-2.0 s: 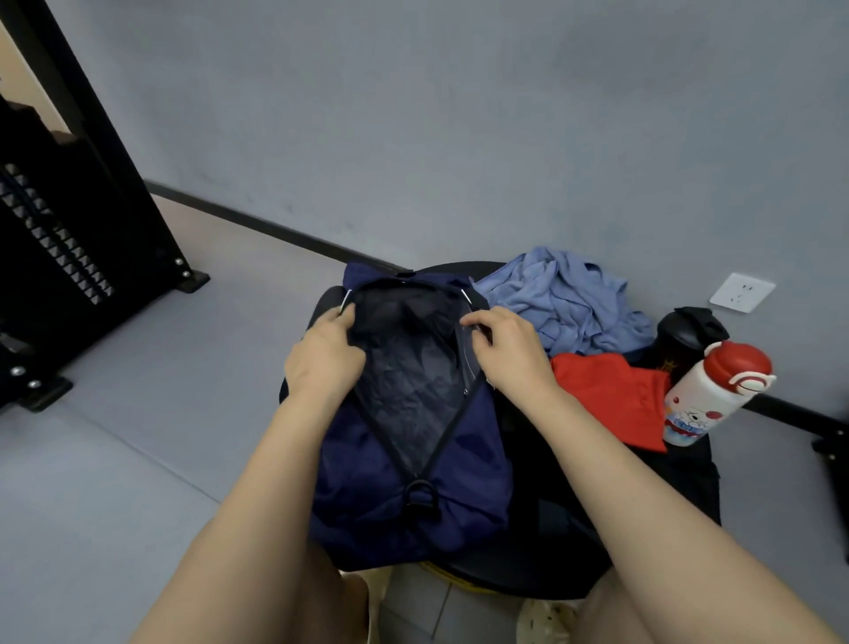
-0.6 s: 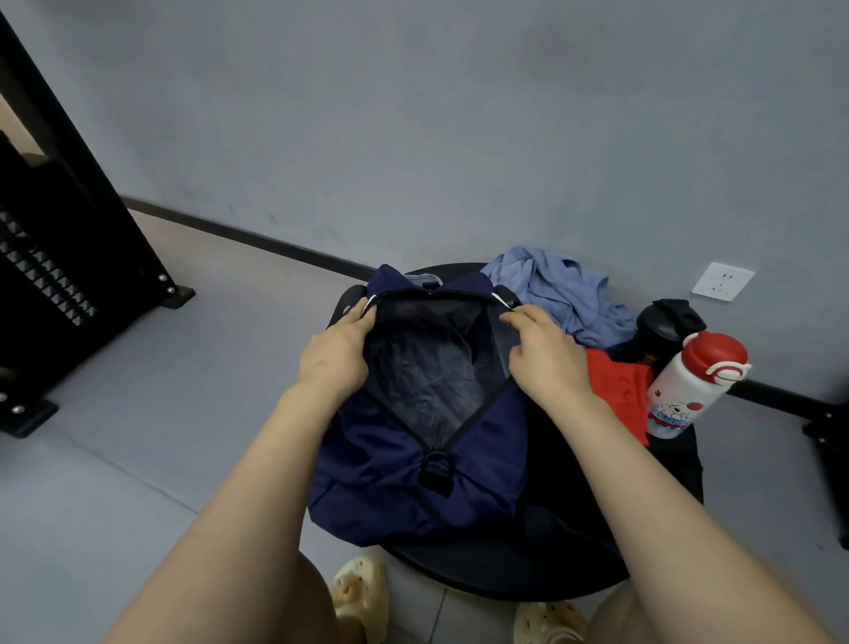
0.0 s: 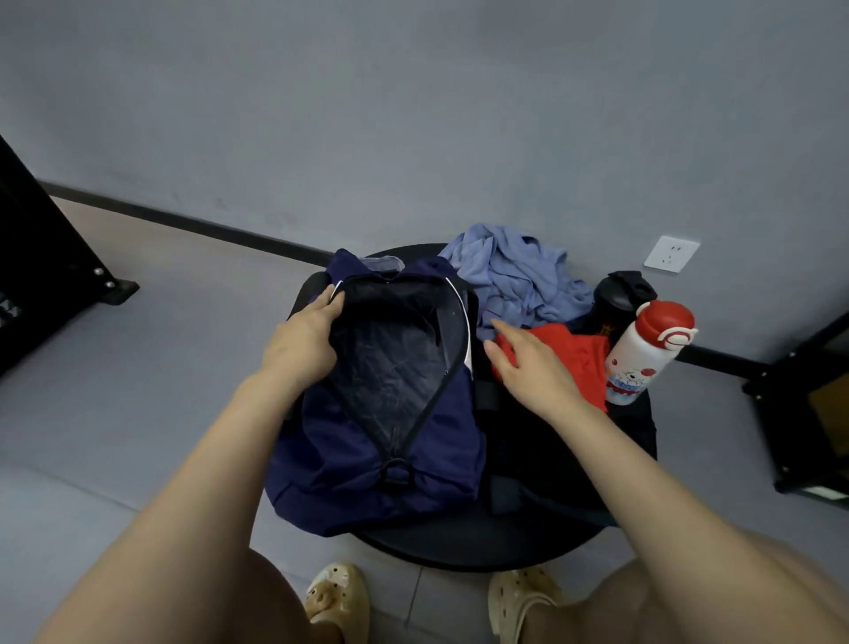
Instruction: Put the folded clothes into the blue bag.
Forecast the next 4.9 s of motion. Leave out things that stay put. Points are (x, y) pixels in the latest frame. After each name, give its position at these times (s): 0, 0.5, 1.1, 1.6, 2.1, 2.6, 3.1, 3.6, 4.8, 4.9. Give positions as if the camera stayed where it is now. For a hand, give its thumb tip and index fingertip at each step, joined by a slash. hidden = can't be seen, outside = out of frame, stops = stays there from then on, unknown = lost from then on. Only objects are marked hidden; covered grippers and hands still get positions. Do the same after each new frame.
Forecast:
navy blue duffel bag: (379, 396) (384, 400) (387, 401) (387, 400) (388, 400) (389, 403) (391, 403) (388, 401) (374, 410) (369, 415)
folded black garment: (564, 451) (564, 451) (564, 451) (576, 457) (583, 455) (591, 448) (566, 456) (560, 453) (325, 330) (306, 348)
left hand: (308, 342)/(343, 278) (330, 348)/(363, 287) (343, 352)/(374, 293) (342, 352)/(375, 295) (348, 352)/(381, 296) (346, 354)/(382, 298) (348, 357)/(384, 301) (338, 365)/(377, 306) (319, 368)/(348, 311) (318, 366)/(345, 321)
right hand: (486, 341)/(491, 316) (537, 411)/(549, 380) (612, 449)/(650, 444) (622, 455)/(643, 471) (623, 452)/(639, 468) (637, 428)/(648, 419) (495, 468)/(533, 399) (513, 468)/(512, 420) (401, 357)/(398, 296) (376, 370)/(376, 310)

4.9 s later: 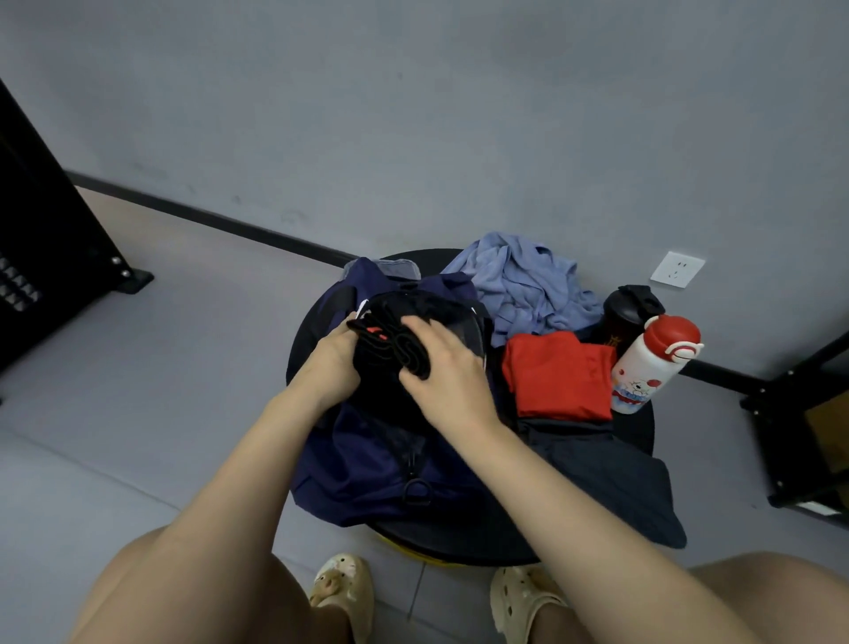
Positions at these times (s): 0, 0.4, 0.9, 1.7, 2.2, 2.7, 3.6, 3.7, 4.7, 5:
navy blue duffel bag: (390, 412) (390, 392) (388, 399) (406, 383) (413, 395) (413, 394) (411, 400) stops
folded black garment: (395, 348) (362, 370) (378, 381) (378, 381) (378, 381) (378, 381) (442, 379) (441, 377) (425, 394) (421, 396)
left hand: (344, 363)/(370, 322) (336, 367)/(364, 306) (331, 372)/(362, 312) (316, 356)/(350, 277) (320, 381)/(364, 308) (332, 389)/(373, 323) (467, 457)/(475, 411) (473, 451)/(476, 404) (462, 435)/(464, 393) (432, 441)/(464, 397)
right hand: (403, 370)/(404, 313) (365, 406)/(363, 362) (398, 386)/(401, 353) (514, 310)/(506, 314) (524, 339)/(526, 318) (491, 340)/(503, 299) (529, 380)/(493, 353) (532, 384)/(496, 357) (511, 384)/(490, 369) (517, 382)/(494, 361)

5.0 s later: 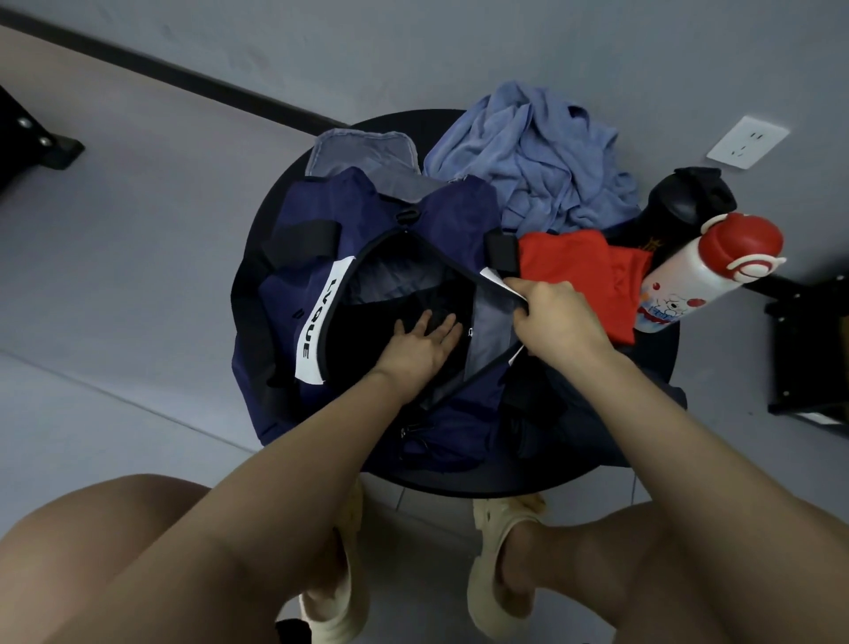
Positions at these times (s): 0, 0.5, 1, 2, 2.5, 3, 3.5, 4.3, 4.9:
navy blue duffel bag: (381, 325) (383, 326) (383, 329) (380, 336) (379, 350) (370, 346) (372, 324) (385, 285) (366, 308)
folded black garment: (387, 341) (391, 347) (408, 358) (412, 379) (378, 370) (376, 368) (379, 344) (403, 314) (419, 363)
left hand: (416, 365)/(456, 314) (420, 386)/(459, 360) (398, 411)/(430, 342) (384, 372)/(424, 344) (278, 360)/(330, 274) (269, 369)/(314, 292) (300, 367)/(303, 292) (329, 291)/(341, 215) (329, 284)/(356, 191)
right hand: (524, 305)/(496, 275) (527, 298)/(507, 273) (524, 301)/(506, 282) (516, 302)/(505, 279) (370, 404)/(349, 377) (369, 418)/(320, 376) (416, 386)/(338, 347) (420, 333)/(360, 299) (391, 421)/(368, 411)

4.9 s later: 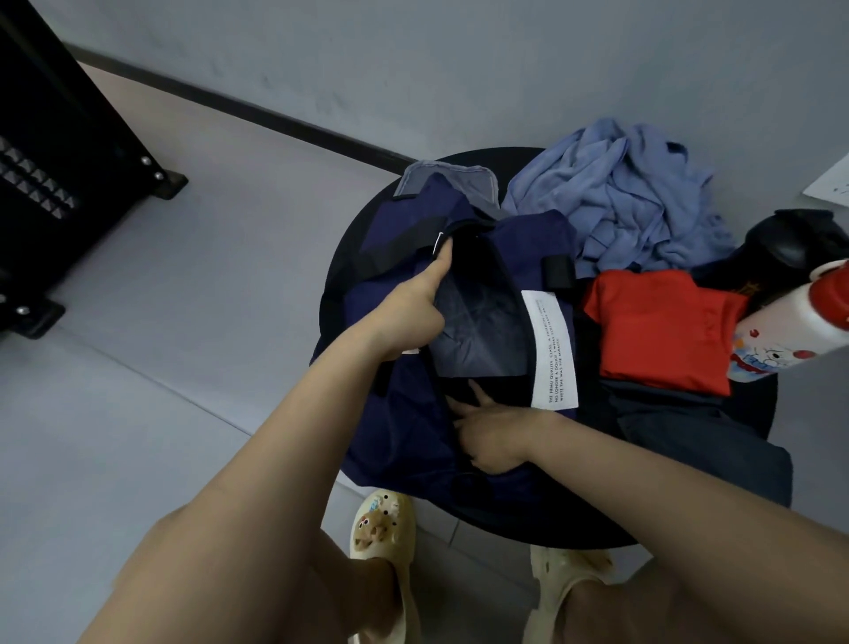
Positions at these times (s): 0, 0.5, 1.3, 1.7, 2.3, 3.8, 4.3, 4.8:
navy blue duffel bag: (451, 343) (455, 357) (471, 365) (468, 369) (464, 366) stops
folded dark gray garment: (703, 449) (703, 449) (703, 449) (703, 449) (684, 462) (704, 459) (693, 461) (703, 447)
left hand: (419, 318)/(449, 231) (400, 341)/(434, 262) (401, 340)/(451, 250) (443, 340)/(489, 269) (454, 343)/(504, 280) (452, 342)/(508, 283) (448, 342)/(493, 278) (438, 339)/(483, 269)
right hand: (463, 455)/(437, 442) (478, 419)/(468, 385) (601, 331)/(588, 274) (648, 396)/(651, 348) (697, 473)/(781, 452) (663, 449)/(713, 426) (630, 469)/(650, 420) (698, 500)/(695, 452)

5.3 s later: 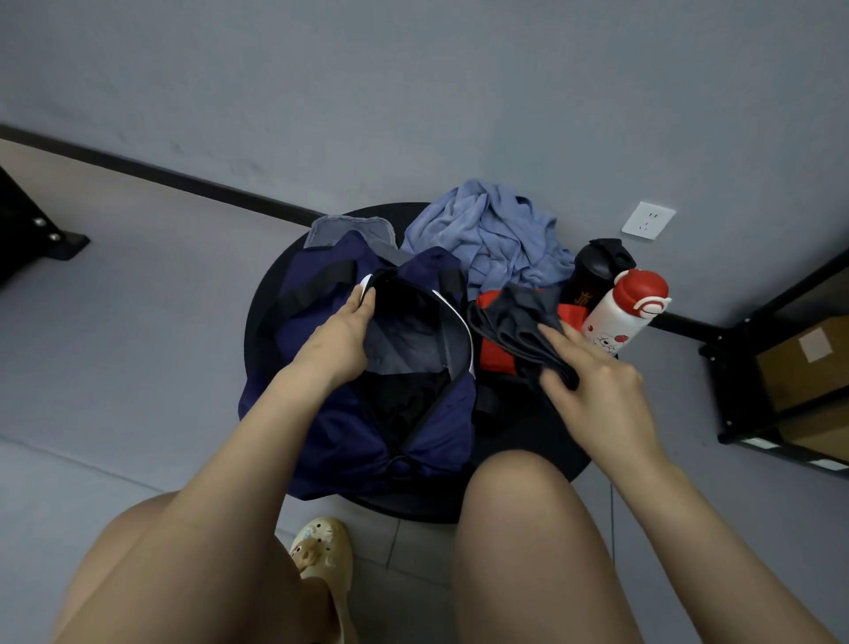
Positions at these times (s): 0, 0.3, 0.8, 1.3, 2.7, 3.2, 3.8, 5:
folded dark gray garment: (524, 332) (382, 316) (391, 365) (405, 386) (398, 382) (380, 396) (376, 382) (375, 413)
left hand: (341, 349)/(370, 278) (343, 342)/(358, 276) (329, 362)/(353, 290) (378, 360)/(384, 320) (421, 425)/(428, 416) (313, 374)/(353, 308) (294, 368)/(343, 293) (288, 373)/(332, 293)
right hand: (548, 374)/(543, 326) (403, 351)/(395, 301) (345, 400)/(355, 370) (432, 371)/(458, 360) (487, 349)/(486, 339) (378, 425)/(381, 385) (389, 399)/(377, 364) (397, 430)/(393, 404)

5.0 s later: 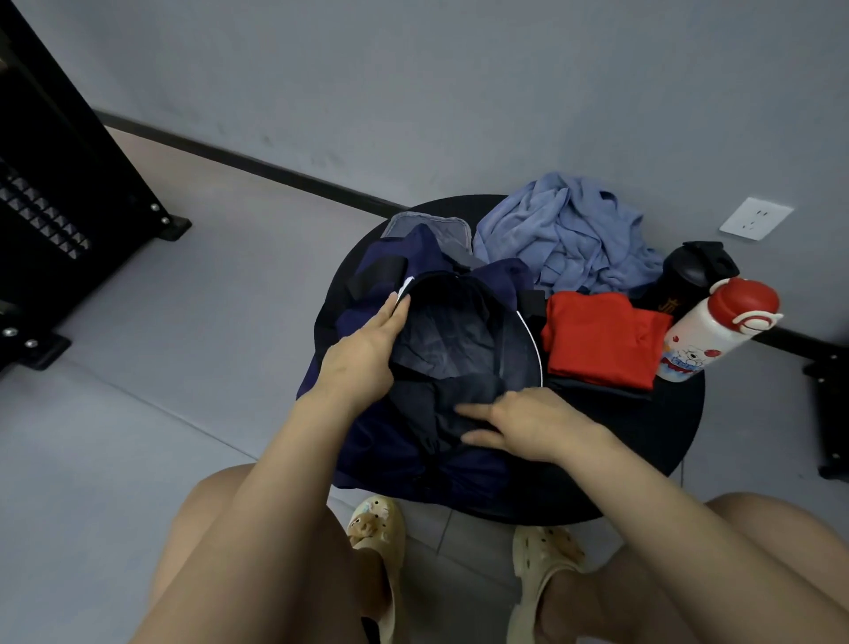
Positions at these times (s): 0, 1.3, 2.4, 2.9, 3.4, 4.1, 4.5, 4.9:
navy blue duffel bag: (424, 369) (440, 352) (433, 358) (425, 371) (428, 376) (442, 337) (448, 338) (447, 342)
folded dark gray garment: (444, 409) (473, 355) (456, 378) (446, 389) (470, 362) stops
left hand: (365, 364)/(410, 290) (476, 405)/(509, 404) (388, 375)/(434, 308) (370, 379)/(410, 307) (365, 346)/(396, 292) (370, 305)/(402, 226) (393, 295)/(428, 228) (395, 296)/(429, 232)
right hand: (465, 428)/(460, 401) (571, 316)/(561, 306) (463, 425)/(407, 417) (446, 453)/(423, 449) (536, 320)/(506, 283) (545, 275)/(511, 233) (548, 267)/(553, 243) (584, 336)/(594, 315)

